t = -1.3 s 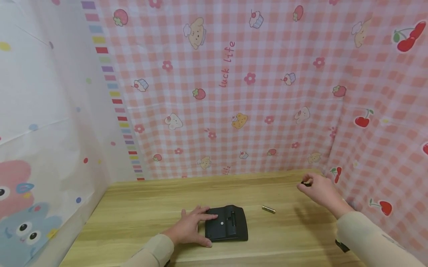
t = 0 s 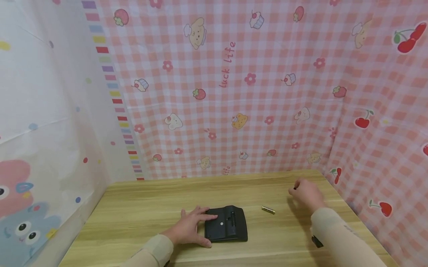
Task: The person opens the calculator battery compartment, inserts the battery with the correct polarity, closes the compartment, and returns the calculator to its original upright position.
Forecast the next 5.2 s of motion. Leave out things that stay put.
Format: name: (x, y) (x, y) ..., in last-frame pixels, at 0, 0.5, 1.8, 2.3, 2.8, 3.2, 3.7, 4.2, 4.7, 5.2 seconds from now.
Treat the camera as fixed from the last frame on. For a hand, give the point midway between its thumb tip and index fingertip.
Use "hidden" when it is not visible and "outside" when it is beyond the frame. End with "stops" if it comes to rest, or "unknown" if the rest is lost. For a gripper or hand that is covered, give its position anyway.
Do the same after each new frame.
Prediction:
small black battery cover: (296, 189) (295, 193) (293, 196) stops
right hand: (289, 189) (289, 192) (288, 192) (289, 192) (289, 190) (286, 190) (280, 194) (268, 203) (266, 208) (266, 209)

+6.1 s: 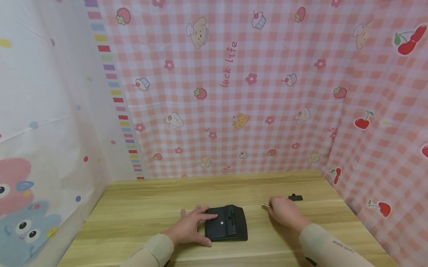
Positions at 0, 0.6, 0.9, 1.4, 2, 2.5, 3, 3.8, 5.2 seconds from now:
gold cylindrical battery: (266, 206) (253, 194) (248, 191) (244, 196) (239, 203) (235, 212) (234, 217) stops
right hand: (266, 205) (253, 191) (248, 187) (244, 186) (238, 193) (232, 202) (230, 206) (229, 207) (232, 213)

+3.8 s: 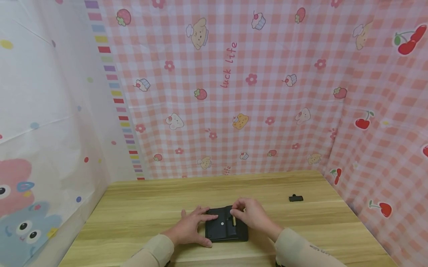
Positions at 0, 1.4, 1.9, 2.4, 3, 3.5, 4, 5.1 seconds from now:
right hand: (229, 208) (232, 214) (232, 219) (232, 220) (232, 219) (232, 221) (232, 223) (233, 225)

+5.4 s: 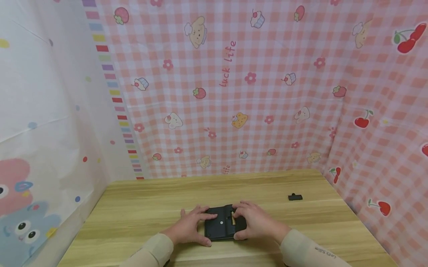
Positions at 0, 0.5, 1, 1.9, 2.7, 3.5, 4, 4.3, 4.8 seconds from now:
right hand: (233, 223) (233, 224) (232, 222) (262, 194) (289, 181) (290, 185) (287, 187) stops

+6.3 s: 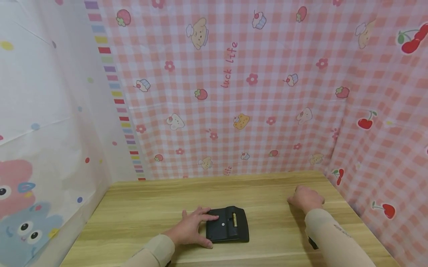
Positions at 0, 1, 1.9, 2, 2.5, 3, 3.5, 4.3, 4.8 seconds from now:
small black battery cover: hidden (286, 192) (264, 198) (263, 198) (260, 200) (254, 204) (248, 212) (240, 218) (239, 219)
right hand: (288, 194) (280, 191) (257, 197) (257, 197) (255, 199) (252, 202) (247, 210) (239, 216) (237, 216)

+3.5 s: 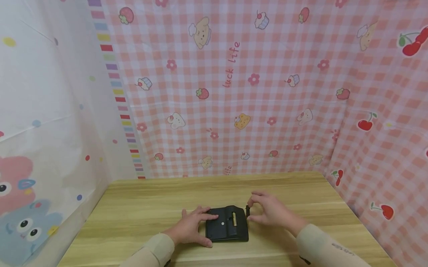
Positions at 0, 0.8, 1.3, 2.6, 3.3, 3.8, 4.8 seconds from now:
small black battery cover: (248, 211) (240, 218) (239, 218) (236, 218) stops
right hand: (247, 209) (239, 215) (237, 215) (231, 216) (231, 219) (231, 222) (230, 223)

